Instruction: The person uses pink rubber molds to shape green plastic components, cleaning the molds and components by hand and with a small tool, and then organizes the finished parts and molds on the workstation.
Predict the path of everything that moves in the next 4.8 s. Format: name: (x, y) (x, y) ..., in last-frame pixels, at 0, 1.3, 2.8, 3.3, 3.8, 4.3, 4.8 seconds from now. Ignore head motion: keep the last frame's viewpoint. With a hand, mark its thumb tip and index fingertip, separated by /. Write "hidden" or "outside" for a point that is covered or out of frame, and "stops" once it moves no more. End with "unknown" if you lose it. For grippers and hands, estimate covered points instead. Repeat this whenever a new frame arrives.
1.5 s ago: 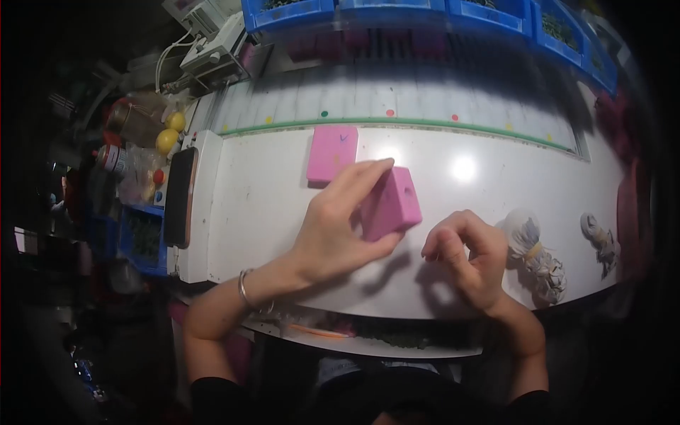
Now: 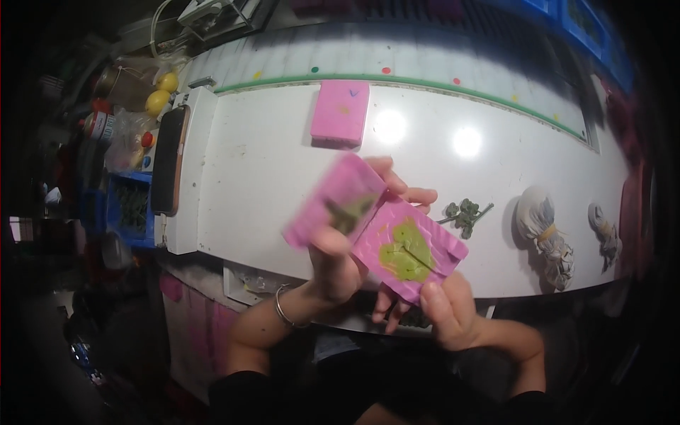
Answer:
pink rubber mold: (372, 228) (438, 257) (437, 253) (447, 306) (450, 232) (454, 246) (438, 254)
large tied white cloth powder pouch: (545, 236) (545, 236) (545, 236) (545, 236) (530, 210) (481, 219) (463, 214)
green plastic sprig: (343, 214) (439, 210) hidden (464, 196) stops
left hand: (307, 243)/(386, 155) (402, 188)/(453, 220) (429, 194)/(460, 230) (422, 270)/(486, 230) (423, 160)/(471, 198) (423, 156)/(471, 187) (412, 170)/(461, 184)
right hand: (420, 283)/(387, 295) (499, 250)/(493, 246) (465, 190)/(470, 179) (452, 227)/(435, 231) (531, 244)/(528, 200) (489, 246)/(471, 229) (478, 253)/(458, 217)

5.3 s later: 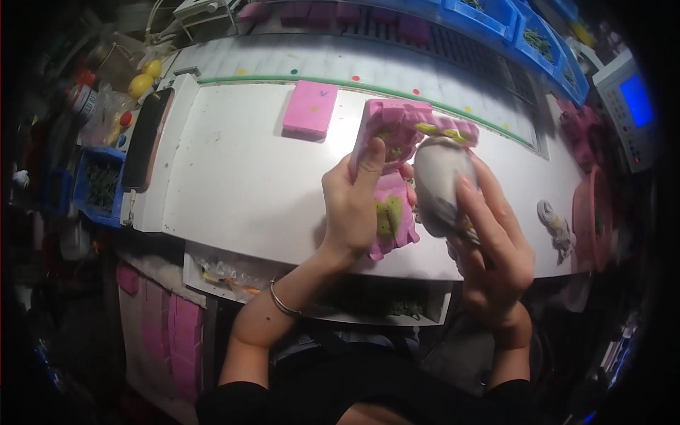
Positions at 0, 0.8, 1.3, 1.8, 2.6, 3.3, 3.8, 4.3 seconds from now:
pink rubber mold: (395, 175) (397, 184) (450, 232) (450, 237) (430, 242) (430, 254) (421, 250) (424, 252)
large tied white cloth powder pouch: (445, 189) (476, 213) (508, 234) stops
left hand: (380, 131)/(407, 148) (375, 152)/(396, 163) (447, 218)/(451, 210) (450, 227)/(442, 217) (418, 214)/(423, 213) (425, 245)/(424, 206) stops
right hand: (461, 226)/(457, 178) (489, 251)/(475, 205) (464, 180)/(455, 186) (451, 197)/(456, 189) (434, 226)/(438, 193) (422, 230)/(434, 193) (434, 247)/(437, 222) (432, 248)/(439, 214)

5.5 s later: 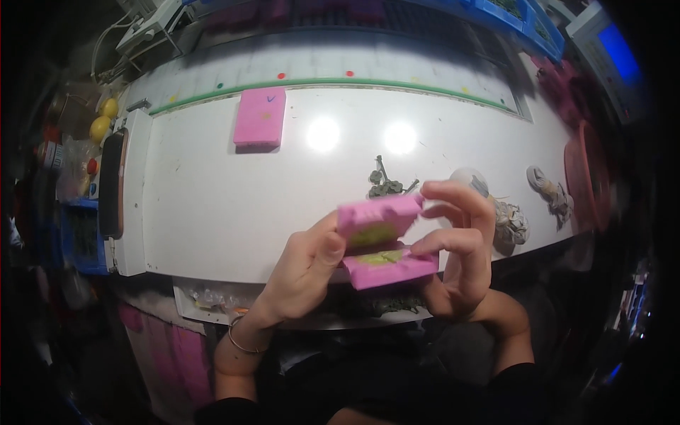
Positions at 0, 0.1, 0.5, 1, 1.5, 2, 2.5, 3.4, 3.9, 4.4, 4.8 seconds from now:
pink rubber mold: (385, 240) (387, 242) (375, 239) (354, 219) (169, 63) (149, 69) hidden hidden hidden hidden hidden
pink rubber mold with blue mark: (260, 118) (260, 118) (260, 118) (260, 118) (260, 118) (260, 118) (330, 212) (323, 220) (321, 224) (307, 234) (273, 232)
green plastic sprig: hidden hidden hidden hidden hidden hidden hidden hidden (320, 218) (280, 233) (235, 224)
left hand: (351, 237)/(359, 208) (359, 265)/(369, 218) (377, 261)/(366, 209) (345, 236)/(342, 192) (175, 72)/(174, 77) (254, 85)/(223, 68) (322, 242)/(310, 157) (326, 225)/(293, 175) (310, 223)/(288, 176) (296, 254)/(275, 183) (184, 260)/(272, 172)
right hand: (404, 260)/(420, 227) (399, 260)/(419, 224) (388, 250)/(390, 210) (374, 238)/(372, 197) (340, 174)/(330, 149) (353, 169)/(341, 150) (331, 240)/(353, 225) (337, 237)/(335, 227) (341, 234)/(332, 227) (358, 243)/(336, 227) (335, 275)/(316, 269)

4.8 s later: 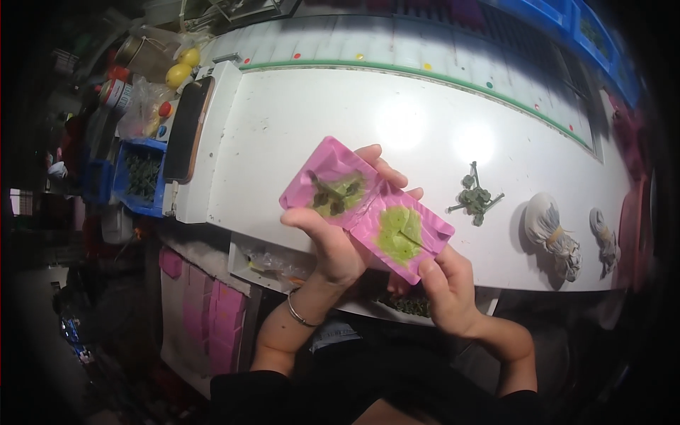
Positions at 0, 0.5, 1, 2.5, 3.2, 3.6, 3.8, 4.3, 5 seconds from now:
pink rubber mold with blue mark: (367, 209) (394, 216) (397, 208) (417, 223) (418, 222) (418, 222) (412, 222) (414, 218) (462, 251)
green plastic sprig: (333, 193) (359, 200) (381, 205) (421, 225) (416, 225) (412, 224) (408, 222) (432, 229) (454, 267)
left hand: (271, 218)/(377, 150) (392, 241)/(376, 168) (381, 224)/(368, 226) (408, 249)/(394, 251) (402, 249)/(395, 251) (398, 247)/(389, 251) (388, 244)/(382, 248) (385, 247)/(402, 169) (399, 314)/(437, 148)
right hand: (414, 266)/(395, 256) (425, 233)/(416, 218) (441, 214)/(431, 204) (411, 244)/(428, 243) (406, 242)/(425, 243) (407, 240)/(424, 242) (407, 241)/(424, 242) (426, 238)/(407, 252) (498, 198)/(444, 223)

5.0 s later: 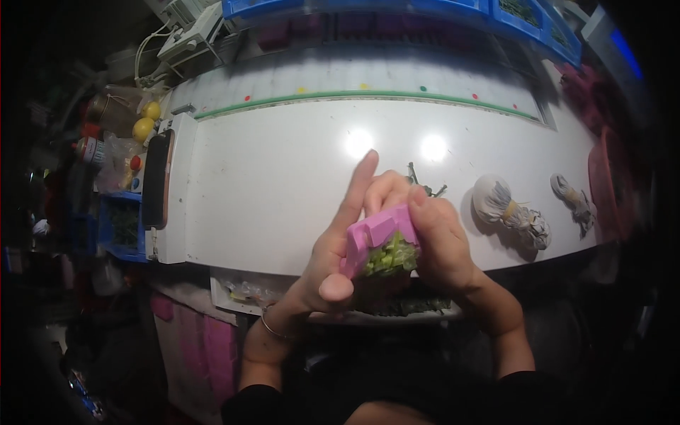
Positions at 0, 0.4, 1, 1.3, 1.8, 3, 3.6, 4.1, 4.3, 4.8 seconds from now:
pink rubber mold with blue mark: (381, 244) (343, 230) (344, 225) (347, 220) (333, 223) (330, 223) (310, 216) (312, 252) (289, 247) (304, 208)
large tied white cloth powder pouch: (509, 211) (509, 211) (509, 211) (509, 211) (509, 211) (427, 199) (397, 210) (424, 200) (426, 223) (384, 245)
green plastic sprig: (385, 260) (360, 230) (367, 228) (379, 222) (383, 235) hidden hidden hidden hidden hidden
left hand: (323, 301)/(362, 161) (332, 247)/(371, 192) (326, 204)/(367, 193) (343, 211)/(371, 195) (340, 211)/(370, 197) (341, 180)/(373, 163) (338, 181)/(364, 160) (333, 171)/(382, 173) (299, 158)/(367, 164) (300, 153)/(368, 155)
right hand: (412, 192)/(372, 225) (419, 199)/(389, 205) (399, 240)/(396, 226) (376, 252)/(376, 234) (396, 242)/(403, 226) (467, 233)/(444, 169) (437, 235)/(404, 187) (456, 233)/(430, 174) (451, 250)/(422, 207) (421, 269)/(378, 249)

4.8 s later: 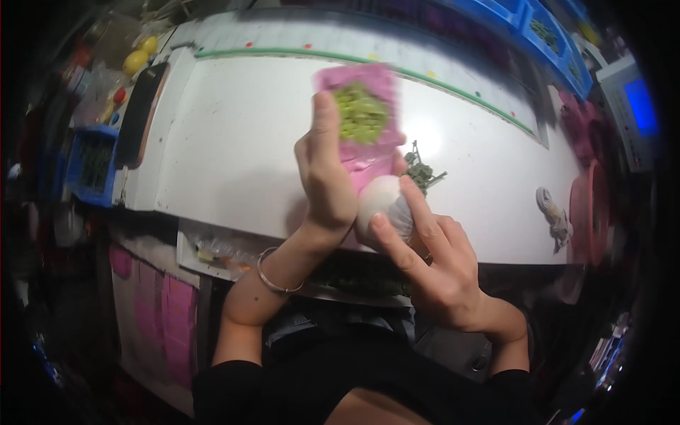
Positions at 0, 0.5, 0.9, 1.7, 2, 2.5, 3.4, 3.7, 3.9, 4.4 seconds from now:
pink rubber mold with blue mark: (361, 138) (441, 178) (427, 155) (208, 17) (218, 14) (250, 7) hidden hidden hidden hidden
large tied white cloth powder pouch: (387, 215) (490, 199) stops
green plastic sprig: hidden hidden hidden hidden (398, 171) (398, 171) (392, 166) (390, 161) (392, 158) (375, 127)
left hand: (315, 103)/(381, 122) (363, 156)/(404, 166) (391, 183)/(388, 145) (215, 31)/(198, 23) (234, 25)/(219, 13) (389, 115)/(390, 109) (390, 131)/(391, 130) (392, 140)/(386, 138) (413, 144)/(409, 144) (405, 108)/(409, 112)
right hand: (413, 247)/(381, 217) (435, 206)/(447, 157) (416, 200)/(422, 170) (407, 168)/(394, 158) (430, 139)/(420, 126) (430, 166)/(416, 153) (416, 174)/(416, 165) (422, 168)/(424, 159) (433, 148)/(433, 139) (308, 279)/(300, 265)

